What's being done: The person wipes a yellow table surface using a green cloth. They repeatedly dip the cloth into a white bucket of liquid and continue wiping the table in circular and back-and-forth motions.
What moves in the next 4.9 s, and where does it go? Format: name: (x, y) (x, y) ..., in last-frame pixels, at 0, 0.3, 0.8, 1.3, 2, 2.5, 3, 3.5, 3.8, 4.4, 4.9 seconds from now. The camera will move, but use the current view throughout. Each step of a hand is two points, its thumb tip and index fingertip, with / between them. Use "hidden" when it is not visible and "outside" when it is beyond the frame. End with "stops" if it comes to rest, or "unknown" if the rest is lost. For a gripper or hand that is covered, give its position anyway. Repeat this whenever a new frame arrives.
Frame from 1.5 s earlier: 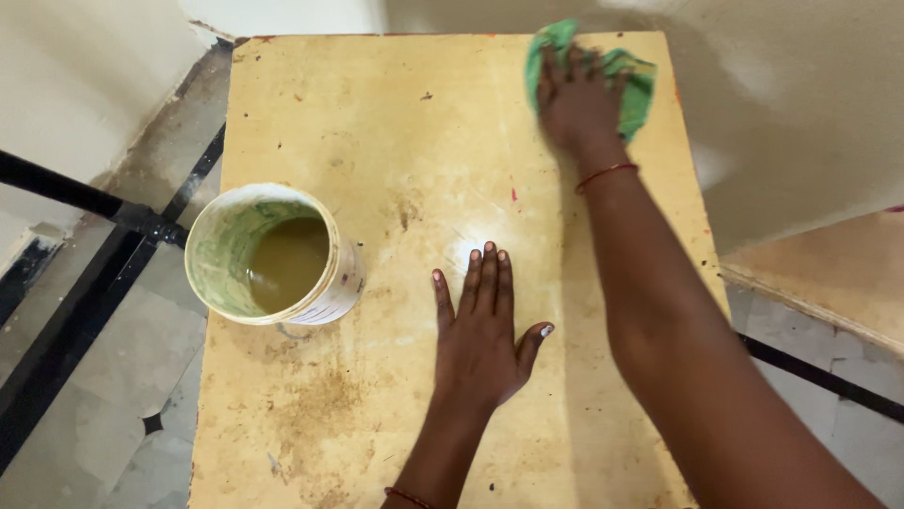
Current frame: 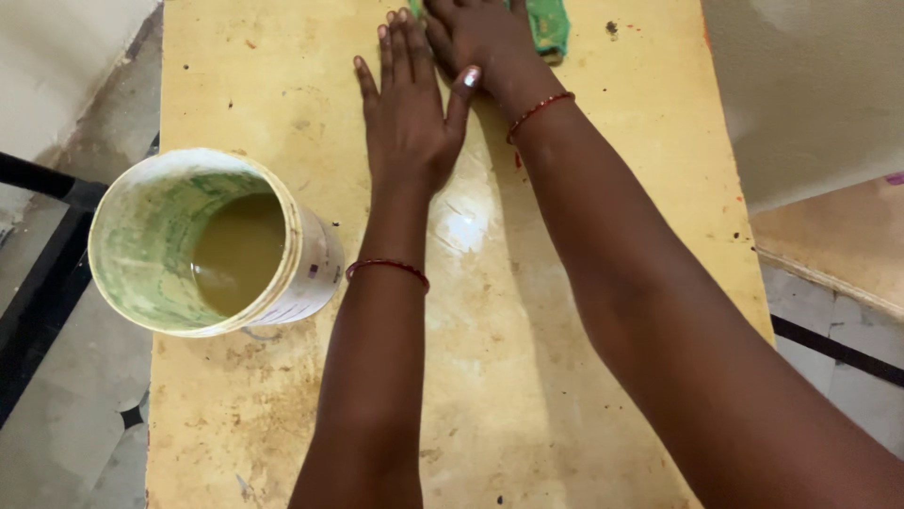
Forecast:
green cloth: (508, 20) (502, 74) (639, 51) (503, 90) (537, 116) (672, 141) (577, 197) (570, 283) (579, 213) (659, 242) (595, 407)
left hand: (467, 74)/(406, 21) (456, 90)/(406, 31) (468, 160)/(418, 95) (466, 162)/(419, 100) (486, 187)/(438, 121) (496, 187)/(441, 123) (498, 202)/(446, 134) (519, 296)/(473, 230) (533, 292)/(480, 224) (537, 286)/(479, 219) (540, 368)/(513, 304)
right hand: (427, 44)/(425, 2) (436, 125)/(421, 67) (589, 59)/(605, 9) (445, 127)/(441, 67) (485, 137)/(487, 75) (619, 143)/(646, 89) (512, 223)/(530, 157) (505, 319)/(499, 256) (519, 233)/(524, 168) (611, 253)/(648, 198) (524, 437)/(539, 367)

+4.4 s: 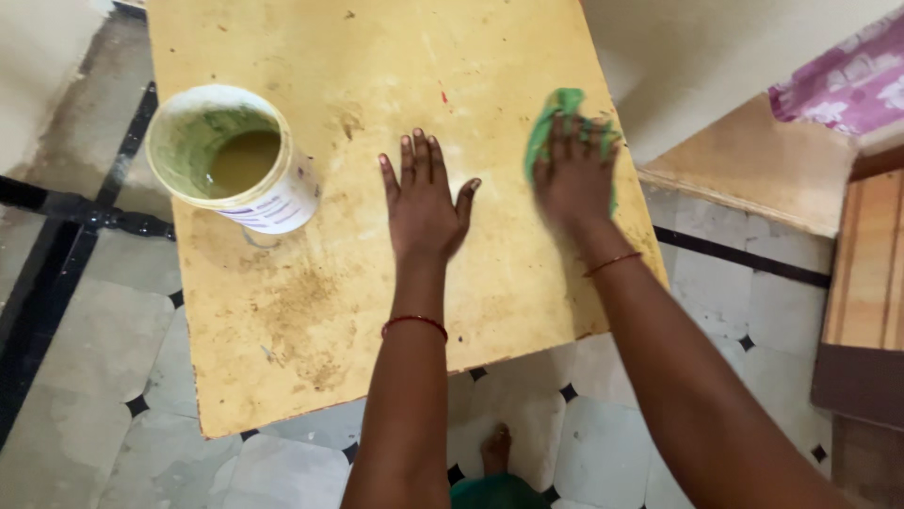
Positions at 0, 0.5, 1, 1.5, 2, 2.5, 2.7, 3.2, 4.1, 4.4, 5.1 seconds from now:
green cloth: (571, 144) (533, 264) (540, 201) (621, 233) (584, 292) (432, 319) (370, 231) (196, 183) (165, 108) (182, 88) (198, 85)
left hand: (478, 179)/(430, 138) (488, 240)/(463, 198) (505, 246)/(471, 204) (506, 240)/(467, 200) (494, 237)/(480, 212) (431, 259)/(439, 229) (334, 210)/(387, 207) (106, 107)/(210, 133) (246, 155)/(221, 152) (262, 117)/(249, 119) (261, 104)/(236, 111)
right hand: (537, 158)/(558, 112) (482, 293)/(488, 241) (504, 226)/(511, 170) (592, 249)/(619, 206) (550, 304)/(584, 264) (447, 308)/(422, 285) (372, 225)/(342, 187) (187, 238)/(156, 170) (10, 40)/outside outside outside

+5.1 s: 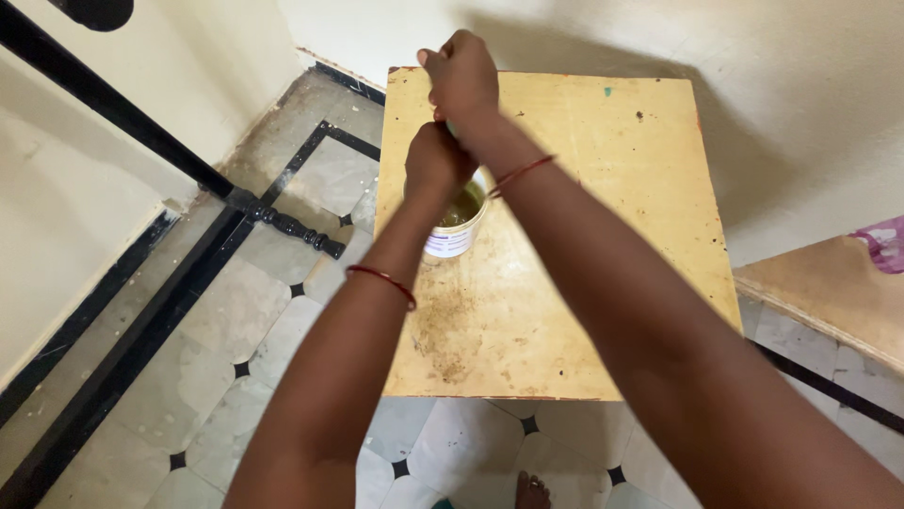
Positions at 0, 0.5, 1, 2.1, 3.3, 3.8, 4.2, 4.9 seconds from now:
green cloth: (452, 127) (454, 121) hidden (588, 203) (517, 176) (525, 128) (518, 194) (541, 120)
small white plastic bucket: (449, 209) (449, 209) (449, 209) (470, 274) (482, 308) stops
left hand: (481, 146)/(462, 148) (484, 142)/(467, 147) (475, 145)/(457, 152) (442, 248)/(421, 245) (456, 199)/(450, 143) (458, 199)/(444, 155) stops
right hand: (420, 48)/(437, 55) (427, 19)/(439, 43) (433, 50)/(453, 51) (592, 180)/(597, 178) (490, 195)/(481, 164) (496, 148)/(495, 115) (495, 201)/(490, 162) (503, 101)/(525, 70)

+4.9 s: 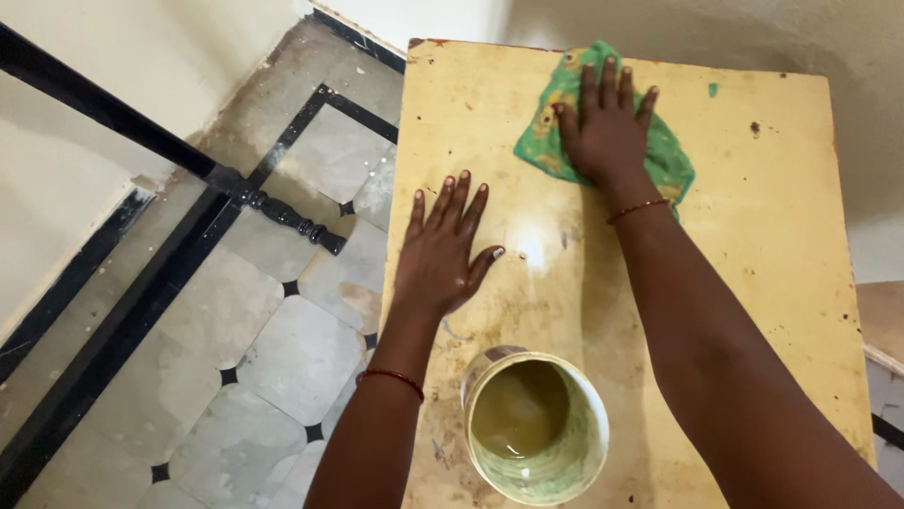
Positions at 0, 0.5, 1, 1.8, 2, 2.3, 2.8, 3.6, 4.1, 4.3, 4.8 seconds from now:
green cloth: (605, 130) (489, 102) (477, 139) (558, 285) (553, 280) (538, 250) (518, 164) (548, 113) (625, 183) (625, 255) (637, 360)
small white plastic bucket: (534, 424) (534, 424) (534, 424) (534, 424) (534, 424) (534, 424) (534, 424) (534, 424) (534, 424) (534, 424) (540, 378)
left hand: (502, 245)/(482, 183) (496, 233)/(466, 169) (502, 237)/(459, 170) (504, 240)/(466, 169) (503, 243)/(471, 172) (502, 244)/(471, 174) (506, 235)/(468, 166) (503, 236)/(468, 167) (497, 244)/(471, 192) (501, 282)/(500, 250) (496, 318)/(495, 310)
right hand: (557, 104)/(587, 60) (436, 98)/(444, 48) (415, 163)/(401, 112) (513, 328)/(492, 280) (501, 315)/(488, 265) (488, 267)/(475, 219) (467, 172)/(453, 129) (515, 102)/(540, 50) (586, 188)/(616, 138) (579, 261)/(603, 205) (578, 378)/(584, 323)

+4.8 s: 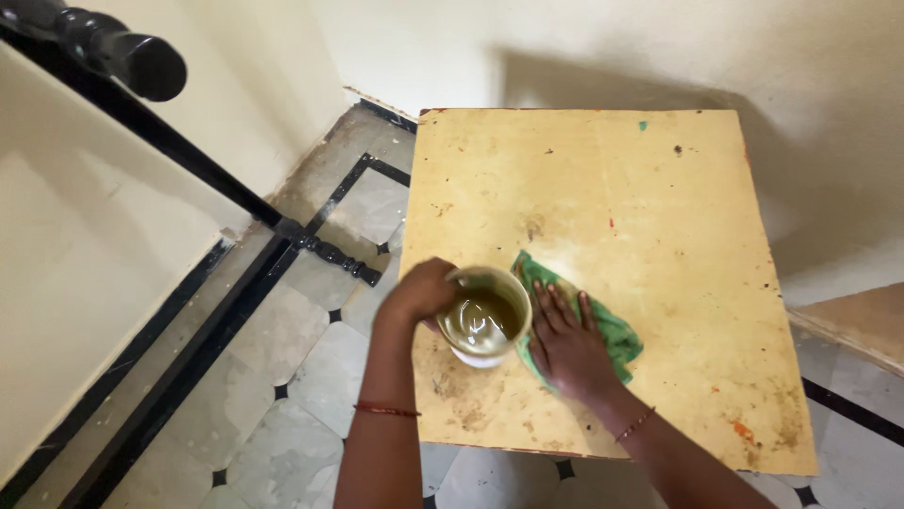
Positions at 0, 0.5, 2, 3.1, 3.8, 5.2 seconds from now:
green cloth: (573, 320) (558, 265) (488, 316) (455, 336) (515, 384) (445, 392)
small white plastic bucket: (483, 315) (492, 181) (507, 187) stops
left hand: (457, 281)/(460, 280) (462, 177)/(463, 189) (457, 326)/(415, 279) (430, 371)/(397, 335) (551, 420)/(496, 381) (354, 349)/(365, 327)
right hand: (529, 337)/(530, 292) (526, 242)/(559, 210) (437, 336)/(432, 290) (410, 384)/(399, 335) (497, 438)/(482, 393) (387, 422)/(386, 386)

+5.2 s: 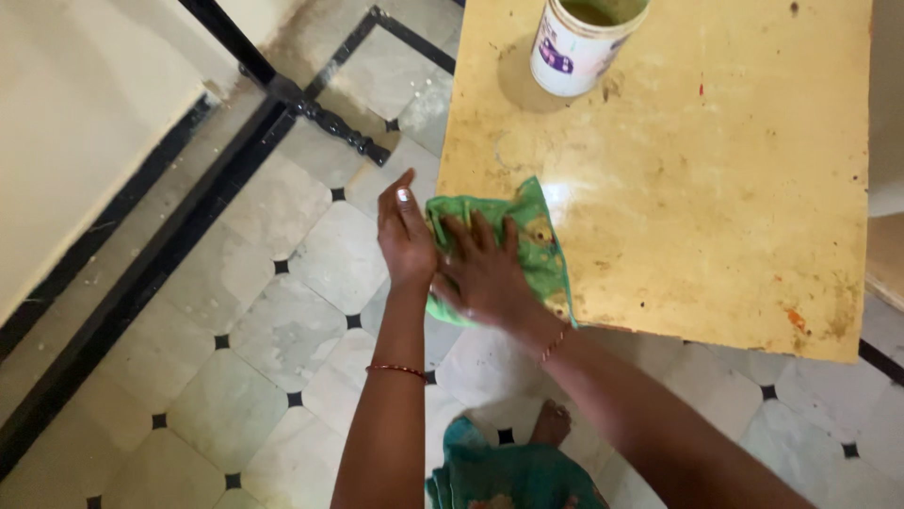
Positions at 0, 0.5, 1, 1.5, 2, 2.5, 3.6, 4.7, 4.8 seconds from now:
green cloth: (497, 252) (500, 154) (537, 224) (554, 266) (546, 204) (541, 182) (557, 217) (564, 242) (565, 238)
left hand: (408, 193)/(415, 176) (476, 196)/(438, 164) (499, 218)/(467, 171) (513, 236)/(480, 195) (516, 217)/(479, 179) (532, 236)/(490, 186) (516, 223)/(480, 178) (478, 221)/(488, 185) (478, 221)/(488, 185)
right hand: (434, 276)/(433, 242) (450, 145)/(469, 118) (493, 241)/(491, 193) (516, 287)/(510, 246) (501, 204)/(503, 161) (498, 172)/(506, 137) (510, 240)/(500, 205) (538, 263)/(522, 226) (537, 252)/(519, 218)

